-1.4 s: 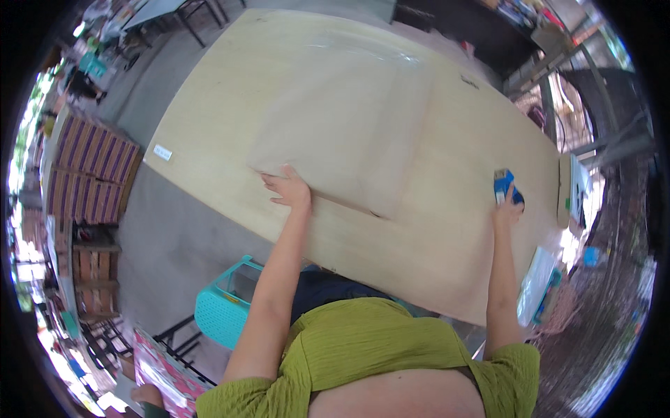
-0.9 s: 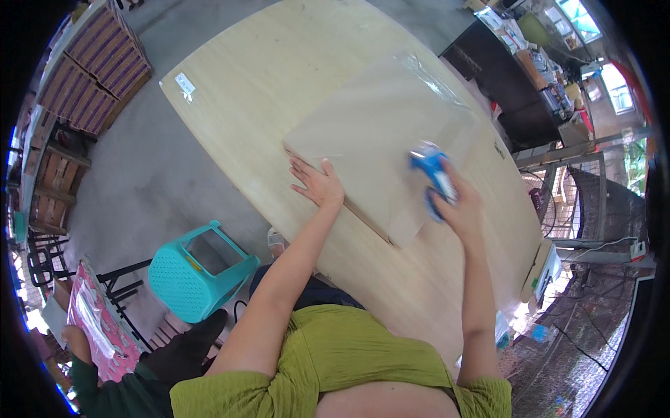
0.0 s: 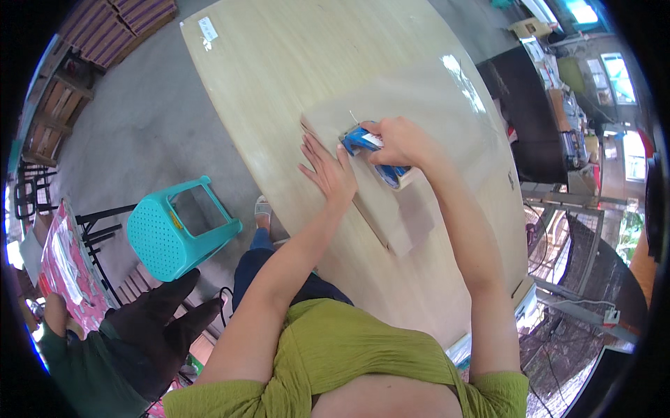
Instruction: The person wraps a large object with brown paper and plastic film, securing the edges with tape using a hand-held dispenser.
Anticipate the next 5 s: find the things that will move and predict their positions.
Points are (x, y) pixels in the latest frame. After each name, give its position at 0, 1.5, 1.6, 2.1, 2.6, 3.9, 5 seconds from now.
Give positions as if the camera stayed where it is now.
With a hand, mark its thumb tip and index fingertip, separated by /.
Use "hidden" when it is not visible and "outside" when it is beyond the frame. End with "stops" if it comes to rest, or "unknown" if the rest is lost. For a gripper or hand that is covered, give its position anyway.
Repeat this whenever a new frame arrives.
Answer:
blue tape dispenser: (375, 155) (402, 170) (386, 148) (368, 113) (444, 257) (417, 228) (418, 237)
left hand: (342, 149)/(306, 138) (342, 146)/(307, 136) (340, 149)/(305, 138) (339, 149)/(305, 138) (364, 157)/(335, 132) (366, 118)/(361, 122) (361, 114)/(357, 111)
right hand: (377, 160)/(368, 135) (399, 193)/(419, 163) (386, 173)/(402, 140) (371, 137)/(382, 104) (433, 275)/(455, 257) (411, 256)/(429, 222) (411, 260)/(428, 231)

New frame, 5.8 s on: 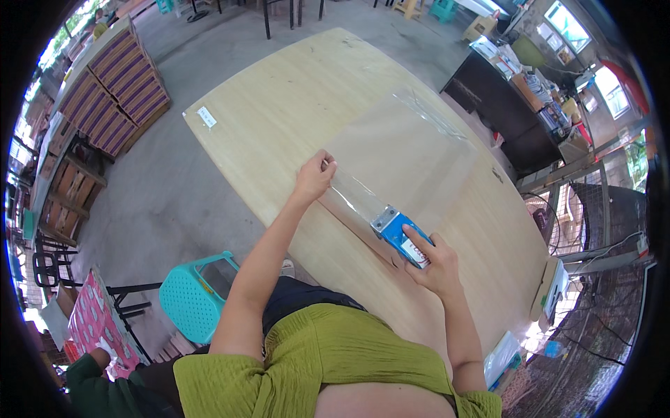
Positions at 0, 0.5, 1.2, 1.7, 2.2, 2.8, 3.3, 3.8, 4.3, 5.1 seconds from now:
blue tape dispenser: (402, 236) (380, 209) (376, 210) (432, 258) (449, 291) (394, 209) (315, 136) (394, 214) (326, 152) (488, 349)
left hand: (335, 164)/(332, 166) (326, 157)/(321, 155) (327, 164)/(324, 141) (347, 189)/(352, 169) (358, 191)/(361, 171) (318, 178)/(294, 156) (315, 183)/(303, 161) (315, 191)/(299, 166) (315, 189)/(299, 163) (306, 178)/(290, 163)
right hand: (405, 259)/(406, 227) (389, 225)/(380, 198) (382, 217)/(372, 194) (431, 262)/(420, 243) (445, 295)/(444, 287) (398, 227)/(403, 197) (318, 154)/(317, 123) (397, 231)/(401, 203) (330, 169)/(329, 139) (513, 369)/(523, 364)

